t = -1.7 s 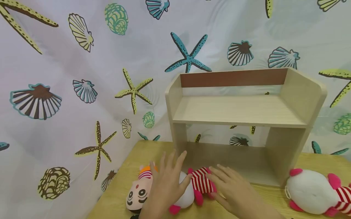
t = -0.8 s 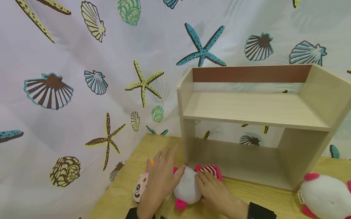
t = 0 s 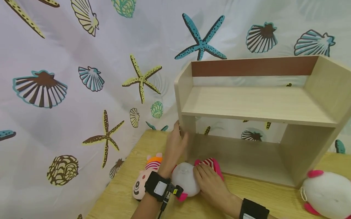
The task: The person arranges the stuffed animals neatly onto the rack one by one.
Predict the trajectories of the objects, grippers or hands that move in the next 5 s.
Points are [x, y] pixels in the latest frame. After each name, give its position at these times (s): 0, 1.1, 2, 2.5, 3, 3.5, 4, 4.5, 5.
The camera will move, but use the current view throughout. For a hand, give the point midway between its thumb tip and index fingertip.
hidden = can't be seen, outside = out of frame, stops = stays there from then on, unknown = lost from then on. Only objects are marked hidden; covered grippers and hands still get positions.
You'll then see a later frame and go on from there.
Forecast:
white and pink panda plush with yellow glasses: [194, 177] [194, 176] [197, 174] [206, 164] [216, 151] [215, 143] [211, 139] [207, 136] [207, 134]
right hand: [198, 172] [198, 167] [200, 164] [210, 163] [218, 152] [216, 142] [211, 136] [207, 133] [208, 130]

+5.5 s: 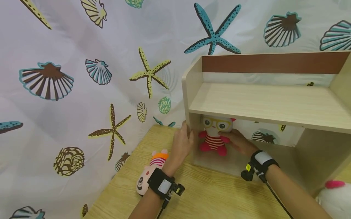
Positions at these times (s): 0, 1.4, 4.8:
right hand: [217, 129] [240, 168] unknown

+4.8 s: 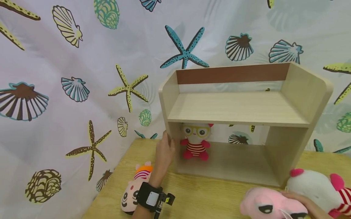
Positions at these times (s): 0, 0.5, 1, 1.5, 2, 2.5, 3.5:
pink frog plush: hidden [267, 173] [255, 156] [251, 147] [251, 144] stops

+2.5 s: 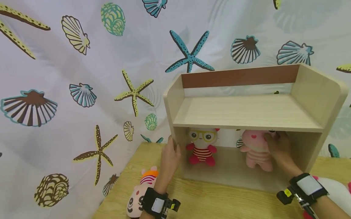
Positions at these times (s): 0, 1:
right hand: [265, 130] [267, 121]

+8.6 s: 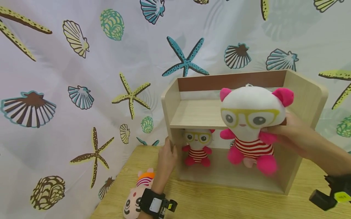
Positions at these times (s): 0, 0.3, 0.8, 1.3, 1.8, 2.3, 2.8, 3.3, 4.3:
larger white and pink panda plush with yellow glasses: hidden [240, 118] [219, 98] [212, 88] [205, 84] [201, 83] [193, 84] [194, 84] [196, 83]

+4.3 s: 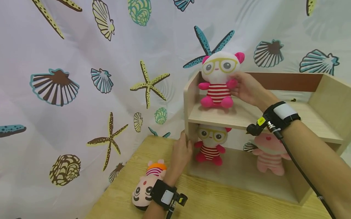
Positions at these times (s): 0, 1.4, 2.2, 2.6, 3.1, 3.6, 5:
left hand: [190, 135] [191, 135] [191, 135] [190, 135] [191, 135] [190, 140] [162, 173]
right hand: [226, 75] [266, 90] [320, 131] [336, 141] [322, 147] stops

